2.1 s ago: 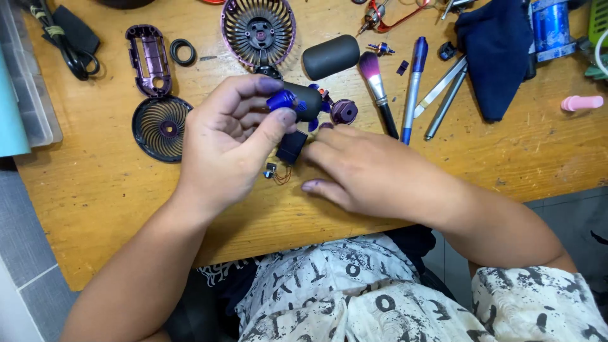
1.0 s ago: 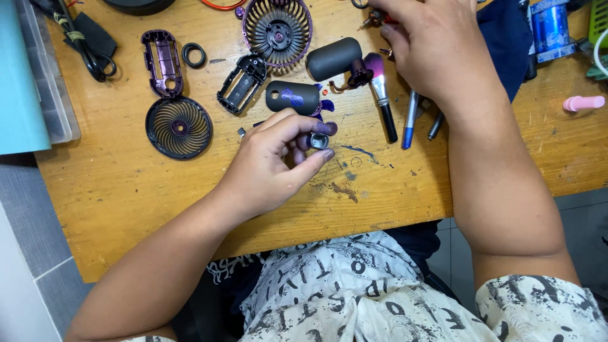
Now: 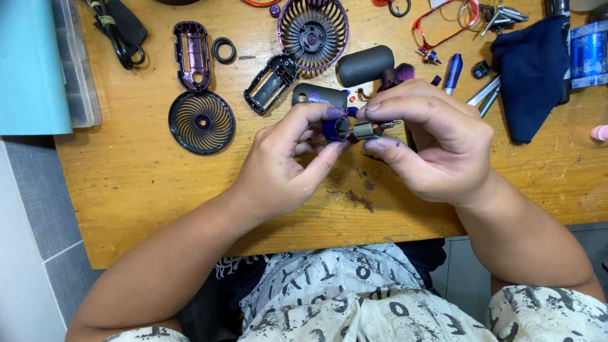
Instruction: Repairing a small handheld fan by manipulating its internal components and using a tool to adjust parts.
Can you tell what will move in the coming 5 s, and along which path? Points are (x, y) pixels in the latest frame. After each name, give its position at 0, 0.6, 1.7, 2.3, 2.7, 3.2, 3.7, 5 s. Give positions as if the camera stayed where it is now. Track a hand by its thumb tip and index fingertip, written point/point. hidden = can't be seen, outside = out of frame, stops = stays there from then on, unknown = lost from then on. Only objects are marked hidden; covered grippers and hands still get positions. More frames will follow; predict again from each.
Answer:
blue motor casing: (335, 128) (335, 127) (335, 130) (332, 129) (334, 132) (333, 131) (337, 137) (315, 143)
large copper-wound rotor: (369, 130) (359, 132) (351, 133) (355, 127) (354, 118) (354, 123) (356, 128) (375, 117)
left hand: (339, 149)/(339, 115) (333, 145)/(337, 111) (333, 146)/(339, 115) (338, 145)/(338, 113) (341, 144)/(331, 117) (342, 143)/(331, 117) (347, 147)/(339, 123) (344, 146)/(322, 120)
right hand: (369, 142)/(375, 111) (358, 146)/(361, 119) (356, 148)/(352, 126) (355, 141)/(362, 113) (370, 122)/(367, 97) (373, 114)/(365, 106) (374, 114)/(367, 124) (398, 97)/(386, 124)

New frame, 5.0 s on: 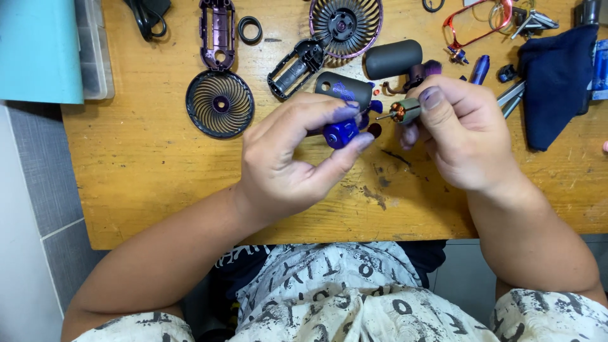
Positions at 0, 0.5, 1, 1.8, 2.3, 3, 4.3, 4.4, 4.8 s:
blue motor casing: (340, 133) (348, 128) (347, 128) (352, 139) (351, 137) (356, 132) (351, 95) (350, 95) (361, 120)
large copper-wound rotor: (406, 111) (404, 133) (396, 135) (390, 140) (390, 128) (419, 111) hidden hidden (498, 33)
small blue rotor: (458, 55) (458, 55) (458, 55) (458, 55) (458, 55) (458, 55) (446, 64) (445, 65) (384, 133)
left hand: (370, 139)/(351, 110) (363, 133)/(363, 100) (359, 132)/(362, 102) (364, 142)/(358, 124) (366, 144)/(355, 123) (372, 144)/(366, 118) (343, 100)/(357, 75) (339, 96)/(360, 74) (347, 120)/(373, 98)
right hand: (425, 93)/(407, 120) (427, 139)/(419, 126) (415, 143)/(409, 122) (403, 144)/(410, 141) (392, 132)/(395, 110) (413, 121)/(423, 87) (461, 47)/(466, 31) (450, 67)/(449, 46) (387, 147)/(395, 132)

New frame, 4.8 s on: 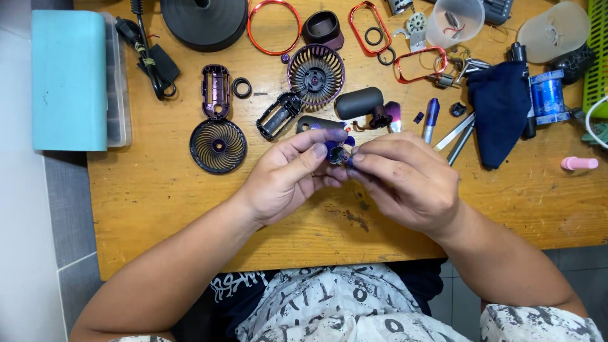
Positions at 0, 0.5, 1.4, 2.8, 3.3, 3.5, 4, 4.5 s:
blue motor casing: (335, 153) (336, 155) (337, 157) (343, 194) (353, 206) (351, 214) (346, 200) (345, 196)
left hand: (323, 154)/(344, 135) (325, 156)/(344, 140) (328, 160)/(341, 140) (347, 204)/(333, 192) (354, 215)/(341, 203) (349, 223)/(340, 209) (349, 211)/(348, 194) (348, 206)/(348, 190)
right hand: (353, 172)/(357, 159) (359, 170)/(348, 158) (359, 159)/(363, 145) (372, 133)/(369, 120) (357, 131)/(351, 125) (397, 106)/(396, 91) (476, 77)/(484, 71) (480, 105)/(484, 97)

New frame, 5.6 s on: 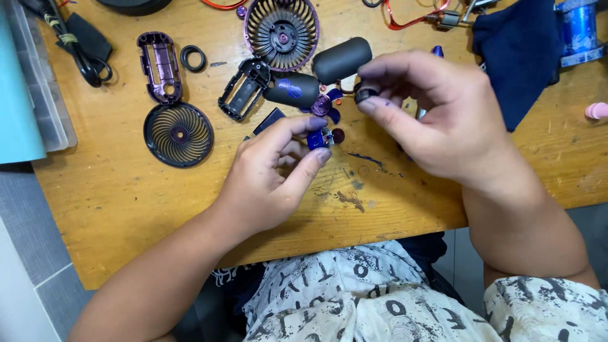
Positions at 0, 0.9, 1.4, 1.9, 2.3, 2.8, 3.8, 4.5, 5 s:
black motor end cap: (367, 92) (324, 132) (327, 145) (328, 143) (327, 144) (329, 143) (321, 157) stops
left hand: (324, 155)/(325, 125) (309, 151)/(323, 123) stops
right hand: (366, 102)/(366, 82) (335, 132)/(331, 117) (333, 149)/(325, 128) (334, 151)/(328, 130) (334, 153)/(327, 129) (337, 149)/(331, 123) (330, 167)/(323, 141) stops

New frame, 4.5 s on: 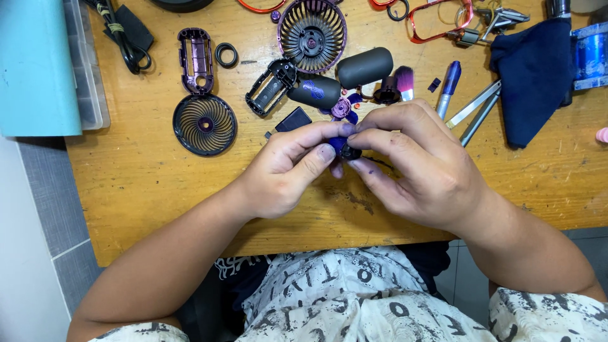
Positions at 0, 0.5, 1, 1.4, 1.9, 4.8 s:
blue motor casing: (337, 145) (337, 144) (343, 130) (348, 137) (357, 136) (376, 164)
black motor end cap: (350, 151) (349, 149) (352, 135) (352, 139) (353, 143) (367, 171)
gray precision screwdriver: (480, 118) (480, 118) (480, 118) (480, 118) (480, 118) outside
left hand: (331, 151)/(352, 128) (331, 151)/(353, 126) (339, 143)/(355, 113) (348, 148)/(365, 133) (355, 152)/(372, 130) (365, 179)/(385, 157)
right hand: (356, 160)/(356, 138) (353, 158)/(352, 136) (353, 144)/(351, 123) (358, 155)/(355, 119) (527, 115)/(511, 98) outside

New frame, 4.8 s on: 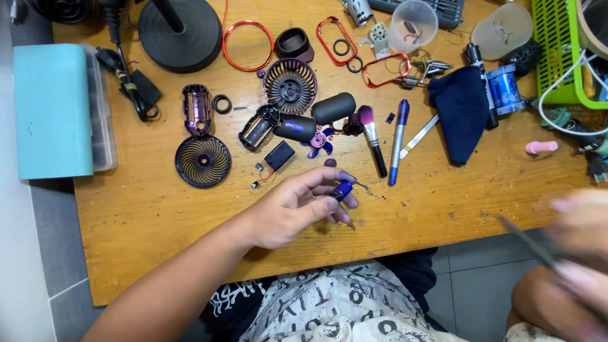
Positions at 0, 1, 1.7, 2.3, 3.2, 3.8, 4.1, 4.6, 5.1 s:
blue motor casing: (342, 191) (326, 197) (329, 192) (334, 191) (335, 200) (332, 201) (339, 207) (315, 165) (312, 160)
black motor end cap: (335, 198) (324, 208) (329, 202) (335, 201) (336, 209) (333, 210) (339, 218) (320, 172) (316, 168)
gray precision screwdriver: (541, 255) (348, 163) (335, 163) (331, 157) (335, 160) (333, 155) (363, 148) (383, 198) (387, 195)
screwdriver bit: hidden hidden hidden hidden (357, 136) (358, 116) (390, 92) (332, 153) (319, 163)
left hand: (333, 204)/(350, 185) (325, 213)/(331, 184) (332, 208)/(332, 178) (335, 209)/(337, 180) (337, 217)/(337, 185) (335, 217)/(336, 185) (342, 229)/(345, 190) (322, 183)/(314, 157) (320, 179)/(311, 149)
right hand: (559, 289)/(554, 267) (372, 137)/(357, 119) (382, 106)/(377, 95) (432, 75)/(431, 66) (367, 133)/(359, 129) (366, 169)/(367, 91) (364, 132)/(360, 127) (349, 194)/(343, 173) (352, 184)/(338, 169)

